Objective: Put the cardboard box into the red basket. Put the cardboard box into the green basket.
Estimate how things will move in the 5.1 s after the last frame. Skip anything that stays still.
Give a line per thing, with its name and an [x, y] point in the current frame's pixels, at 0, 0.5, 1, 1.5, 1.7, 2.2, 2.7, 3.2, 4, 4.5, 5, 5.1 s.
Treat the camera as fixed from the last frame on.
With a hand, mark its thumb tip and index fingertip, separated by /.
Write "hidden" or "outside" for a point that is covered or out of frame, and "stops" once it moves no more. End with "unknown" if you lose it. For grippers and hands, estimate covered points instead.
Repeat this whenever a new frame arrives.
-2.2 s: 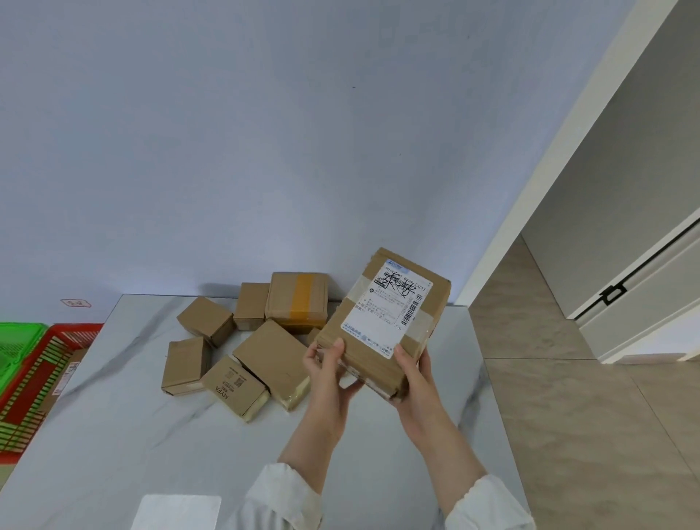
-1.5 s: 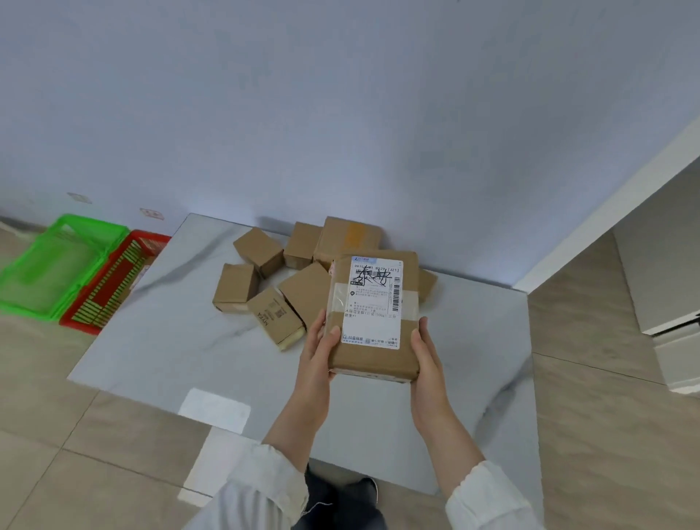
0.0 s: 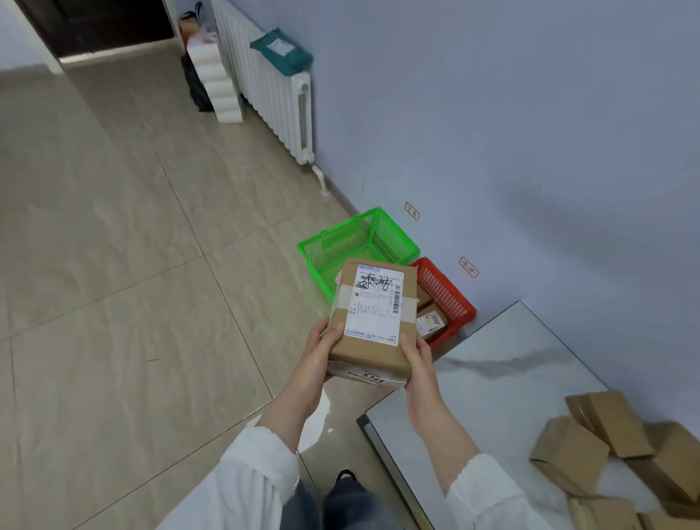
cardboard box with pale tape band and white label: [373, 320] [382, 256] [417, 253] [399, 320] [389, 337] [381, 349] [384, 339] stops
left hand: [341, 324]/[335, 314] [359, 212]/[350, 213] [404, 224]/[405, 232] [390, 300]/[390, 301] [381, 317]/[380, 319] [373, 334]/[370, 335] [381, 332]/[387, 325] [380, 347]/[396, 337] [384, 299]/[389, 298] [410, 304]/[409, 310] [488, 477]/[489, 489] outside
right hand: [394, 333]/[403, 325] [402, 263]/[406, 265] [449, 266]/[454, 284] [417, 333]/[418, 337] [406, 351]/[405, 352] [393, 357]/[396, 362] [389, 341]/[403, 345] [386, 340]/[399, 338] [403, 310]/[411, 311] [423, 323]/[418, 319] outside outside

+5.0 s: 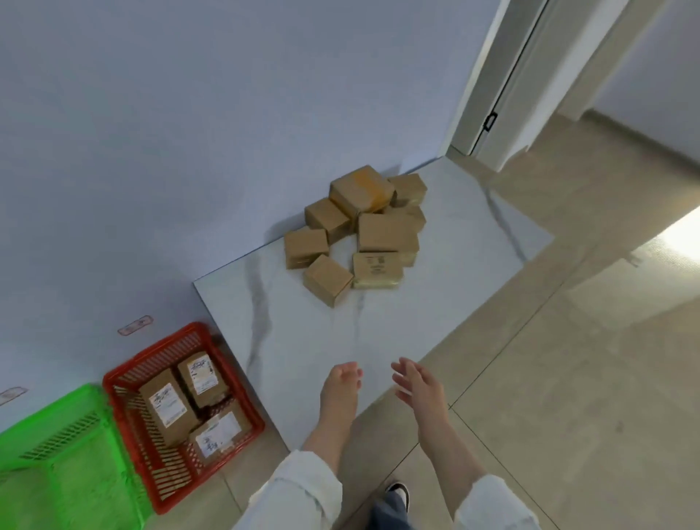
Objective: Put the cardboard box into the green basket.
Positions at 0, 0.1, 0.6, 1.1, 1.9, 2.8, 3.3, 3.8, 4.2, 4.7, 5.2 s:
large cardboard box marked 青岛: [387, 236] [387, 236] [387, 236] [387, 236] [387, 236] [422, 180] [461, 139] [493, 122] [495, 104] [483, 109] [484, 108]
left hand: [353, 369]/[360, 367] [393, 355]/[400, 352] [462, 275]/[468, 273] [432, 215]/[432, 216] [368, 215]/[348, 224] [394, 175]/[382, 183] [466, 131]/[422, 164] [505, 110]/[447, 140] [490, 109]/[479, 100] [473, 122]/[467, 135] [481, 127]/[458, 131]
right hand: [404, 364]/[395, 361] [448, 351]/[436, 348] [510, 277]/[499, 278] [478, 208]/[470, 214] [412, 216]/[418, 226] [437, 179]/[441, 185] [480, 140]/[471, 153] [498, 158]/[487, 126] [500, 130]/[485, 130] [509, 124]/[483, 133] [514, 117]/[481, 122]

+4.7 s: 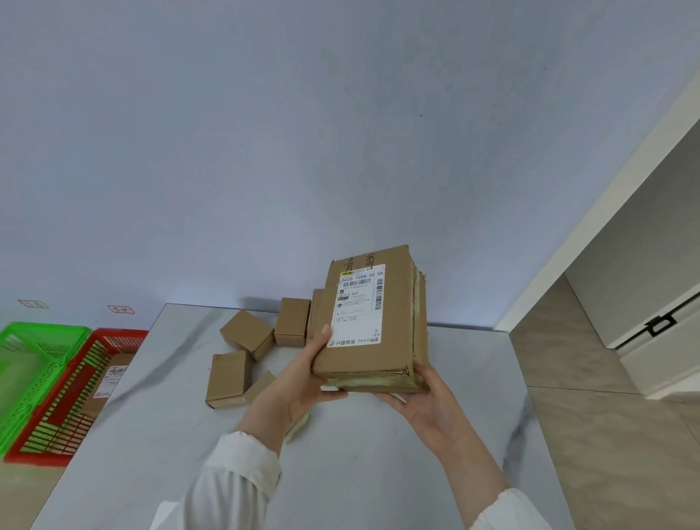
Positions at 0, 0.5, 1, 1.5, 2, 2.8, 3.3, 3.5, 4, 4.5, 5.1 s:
large cardboard box marked 青岛: [372, 319] [366, 319] [376, 320] [373, 326] [259, 379] outside outside outside outside outside [49, 380]
left hand: [335, 328]/[348, 337] [340, 341]/[335, 325] [337, 338]/[330, 315] [344, 342]/[335, 316] [225, 406]/[225, 384] outside outside outside outside outside [22, 386]/[29, 380]
right hand: [408, 361]/[391, 348] [394, 357]/[395, 332] [395, 360]/[397, 335] [399, 358]/[395, 337] [294, 399]/[292, 382] outside outside outside outside outside [44, 392]/[53, 387]

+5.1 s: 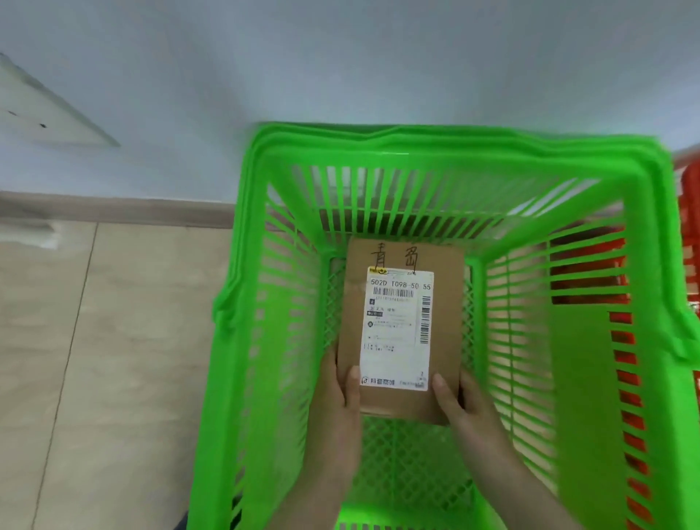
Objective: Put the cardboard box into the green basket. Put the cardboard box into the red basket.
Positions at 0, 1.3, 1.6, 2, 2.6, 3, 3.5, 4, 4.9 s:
large cardboard box marked 青岛: [400, 329] [373, 322] [375, 332] stops
left hand: [354, 362]/[343, 331] [368, 313]/[351, 267] [425, 405]/[394, 289] unknown
right hand: [429, 376]/[427, 350] [375, 306]/[388, 267] [559, 407]/[546, 299] unknown

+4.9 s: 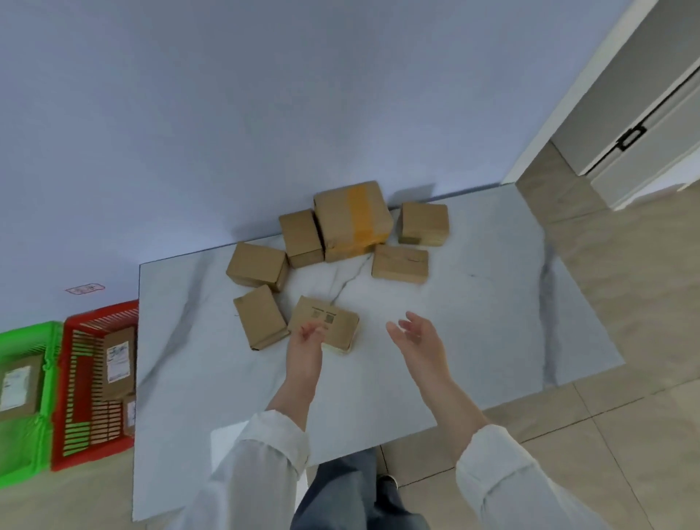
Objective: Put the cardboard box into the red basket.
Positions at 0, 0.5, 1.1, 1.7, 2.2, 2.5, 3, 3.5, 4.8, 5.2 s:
small printed cardboard box with label marked 8772: [326, 323] [321, 324] [334, 308] [361, 249] [345, 236] [346, 226] [332, 220] [347, 219] [346, 209] [341, 212]
left hand: [321, 331]/[324, 324] [301, 326]/[290, 325] [310, 307]/[298, 306] [356, 247]/[327, 224] [351, 210]/[296, 212] [322, 207]/[326, 205] [344, 198]/[296, 201] [355, 211]/[292, 162] [332, 225]/[315, 175] [351, 194]/[314, 187]
right hand: [388, 323]/[404, 311] [319, 336]/[342, 291] [344, 309]/[345, 287] [373, 241]/[374, 216] [344, 257]/[375, 188] [361, 233]/[363, 211] [347, 237]/[379, 184] [363, 239]/[359, 189] [361, 215]/[374, 162] [341, 253]/[377, 142]

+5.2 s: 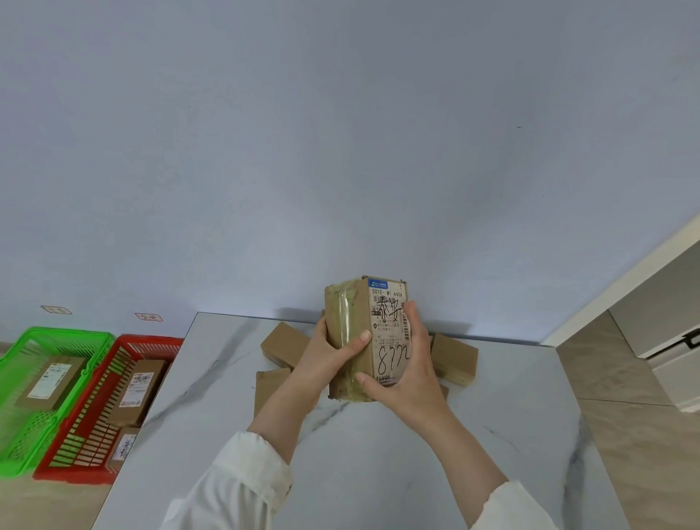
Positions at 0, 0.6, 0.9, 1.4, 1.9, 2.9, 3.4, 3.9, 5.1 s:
small printed cardboard box with label marked 8772: [367, 339] [359, 333] [358, 329] [367, 332] [352, 355] outside outside outside [129, 374]
left hand: [375, 335]/[352, 313] [346, 325]/[340, 312] [338, 339]/[339, 317] [343, 341]/[336, 317] [334, 363]/[325, 341] outside outside outside [116, 381]/[117, 368]
right hand: [354, 378]/[406, 301] [377, 351]/[374, 334] [369, 348]/[377, 329] [380, 349]/[376, 333] [368, 369]/[362, 352] outside outside outside [130, 384]/[137, 378]

